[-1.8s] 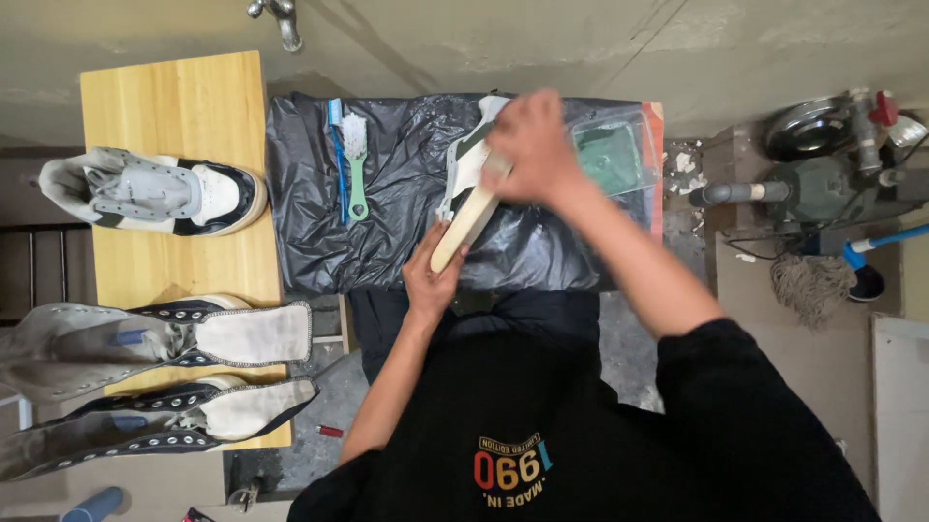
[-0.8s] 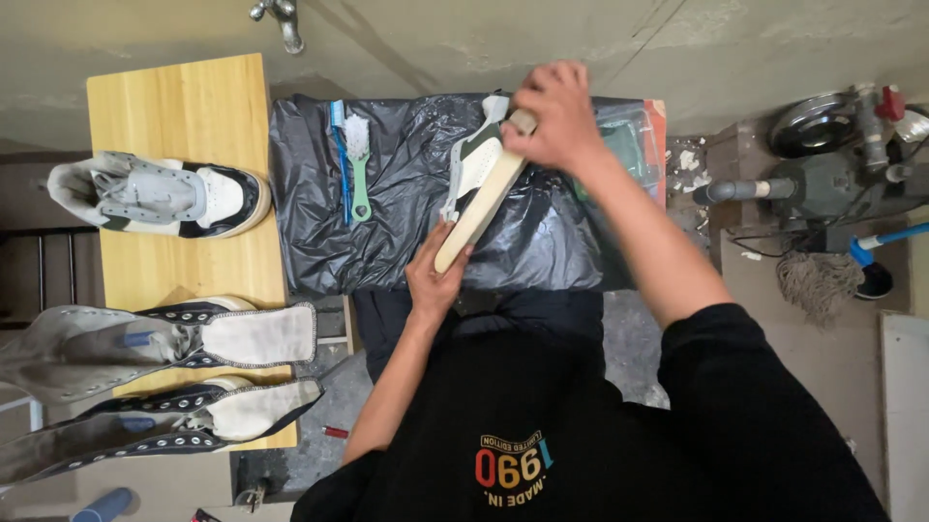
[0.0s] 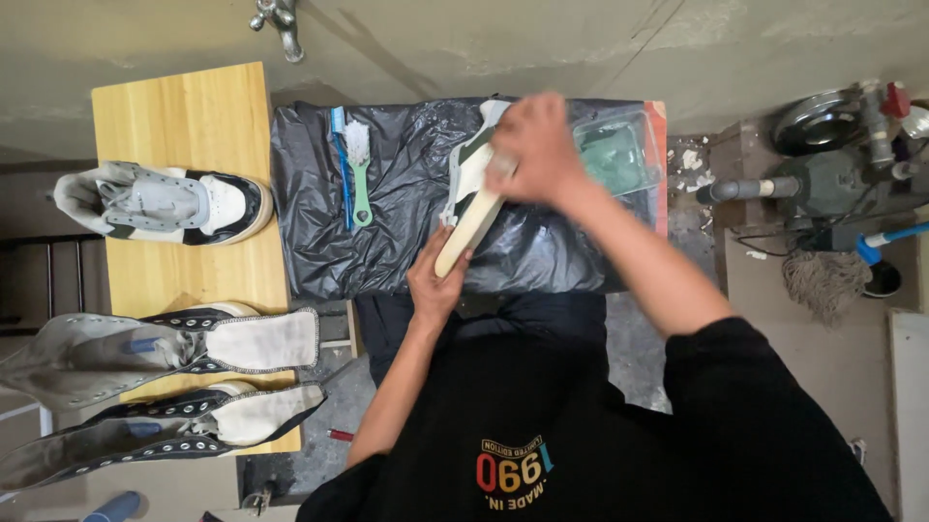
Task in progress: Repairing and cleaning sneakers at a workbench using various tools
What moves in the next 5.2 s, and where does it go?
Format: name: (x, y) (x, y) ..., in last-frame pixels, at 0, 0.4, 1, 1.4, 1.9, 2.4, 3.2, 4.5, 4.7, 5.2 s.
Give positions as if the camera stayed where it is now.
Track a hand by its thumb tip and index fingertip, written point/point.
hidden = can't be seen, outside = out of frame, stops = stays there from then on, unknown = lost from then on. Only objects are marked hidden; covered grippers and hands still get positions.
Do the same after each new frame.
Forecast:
wooden scrub brush: (509, 151) (489, 177) (539, 108) (455, 250) (540, 111) (456, 266) (452, 264) (536, 113) (528, 124) (473, 222)
white and green sneaker with cream sole: (476, 184) (479, 178) (486, 183) (487, 174) (486, 182) (491, 169) (491, 172) (483, 182) (482, 184) (487, 174)
right hand: (476, 181)/(493, 155) (460, 200)/(480, 175) (511, 125)/(525, 111) (427, 278)/(444, 248) (510, 130)/(525, 114) (432, 292)/(443, 266) (427, 289)/(440, 261) (508, 135)/(518, 119) (499, 148)/(513, 133) (451, 249)/(453, 224)

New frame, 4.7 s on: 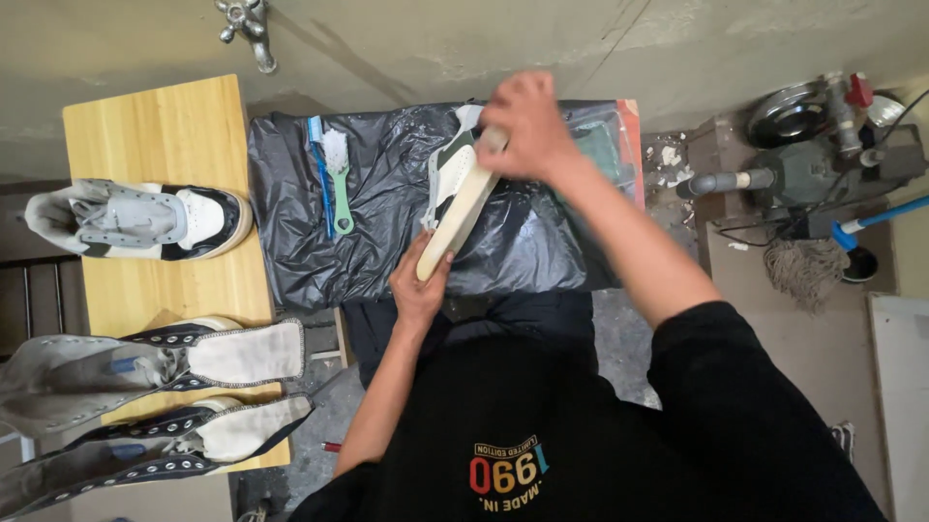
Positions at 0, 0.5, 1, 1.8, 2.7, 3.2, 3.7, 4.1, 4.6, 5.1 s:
wooden scrub brush: (501, 126) (451, 225) (481, 150) (515, 100) (501, 102) (437, 257) (487, 156) (457, 226) (468, 193) (503, 113)
right hand: (473, 150)/(487, 135) (431, 252)/(432, 227) (456, 171)/(465, 153) (485, 122)/(498, 108) (477, 123)/(482, 110) (417, 284)/(427, 257) (460, 184)/(471, 160) (429, 259)/(439, 227) (442, 215)/(450, 197) (474, 140)/(478, 124)

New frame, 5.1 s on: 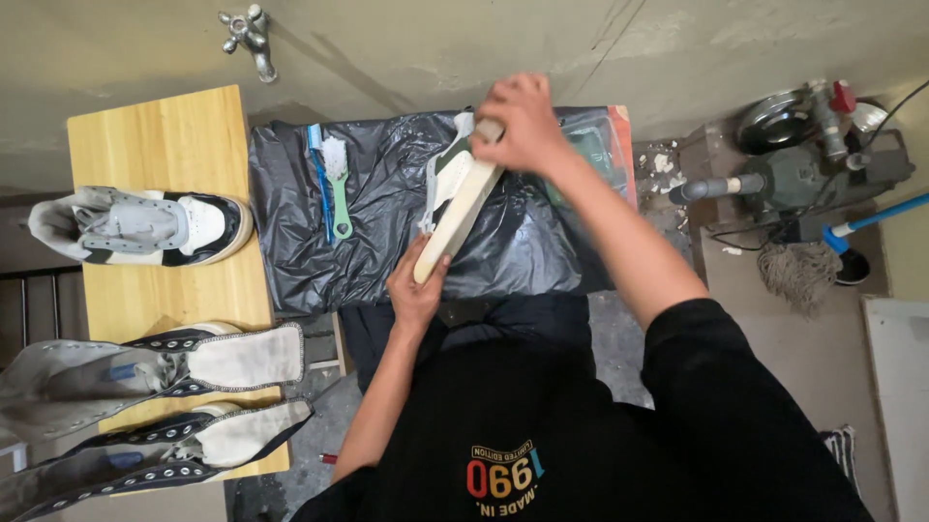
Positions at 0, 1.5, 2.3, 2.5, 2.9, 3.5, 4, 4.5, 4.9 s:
wooden scrub brush: (496, 119) (450, 241) (434, 262) (486, 152) (477, 152) (496, 125) (430, 272) (499, 123) (436, 266)
right hand: (469, 145)/(472, 129) (424, 274)/(435, 243) (417, 285)/(423, 262) (460, 175)/(464, 156) (451, 178)/(455, 155) (468, 149)/(482, 132) (407, 301)/(418, 276) (471, 146)/(479, 133) (413, 290)/(425, 263)

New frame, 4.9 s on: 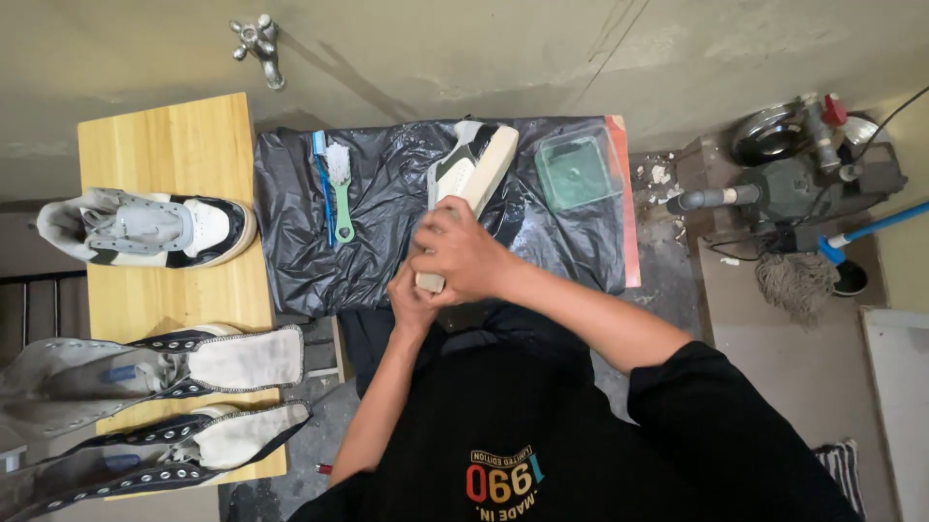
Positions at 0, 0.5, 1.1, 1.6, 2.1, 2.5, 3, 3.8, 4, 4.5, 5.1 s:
wooden scrub brush: (436, 262) (491, 140) (486, 163) (481, 160) (456, 213) (496, 128) (451, 211) (442, 250) (495, 145) (436, 272) (499, 123)
right hand: (412, 286)/(424, 260) (463, 164)/(478, 149) (455, 197)/(463, 171) (458, 182)/(465, 165) (436, 240)/(443, 214) (467, 159)/(480, 145) (433, 240)/(440, 218) (421, 282)/(426, 251) (465, 169)/(478, 153) (416, 294)/(421, 269) (471, 144)/(479, 133)

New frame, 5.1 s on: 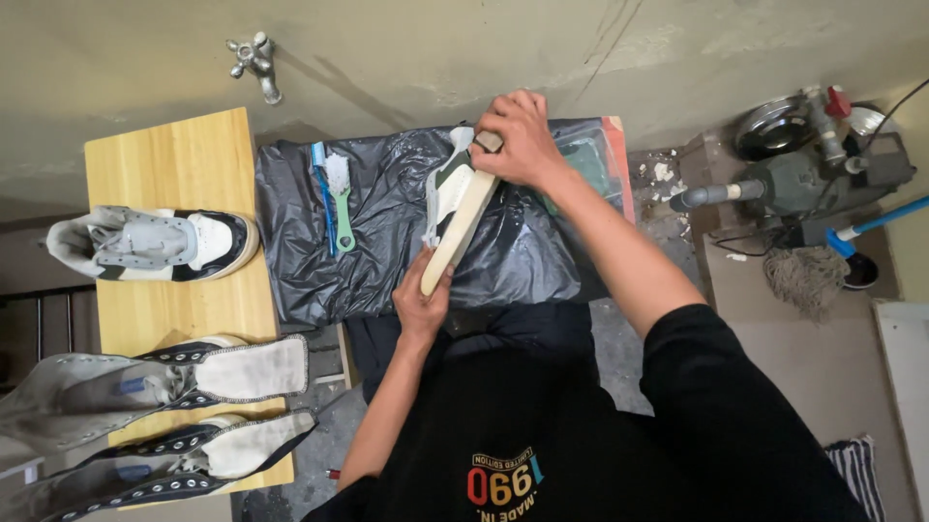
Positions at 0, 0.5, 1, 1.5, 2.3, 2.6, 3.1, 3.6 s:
wooden scrub brush: (496, 130) (470, 200) (465, 221) (496, 135) (497, 159) (501, 149) (473, 176) (446, 252)
right hand: (469, 152)/(477, 141) (446, 223)/(454, 202) (439, 243)/(447, 221) (471, 161)/(479, 144) (468, 181)/(482, 162) (472, 180)/(483, 163) (450, 206)/(455, 185) (430, 274)/(428, 253)

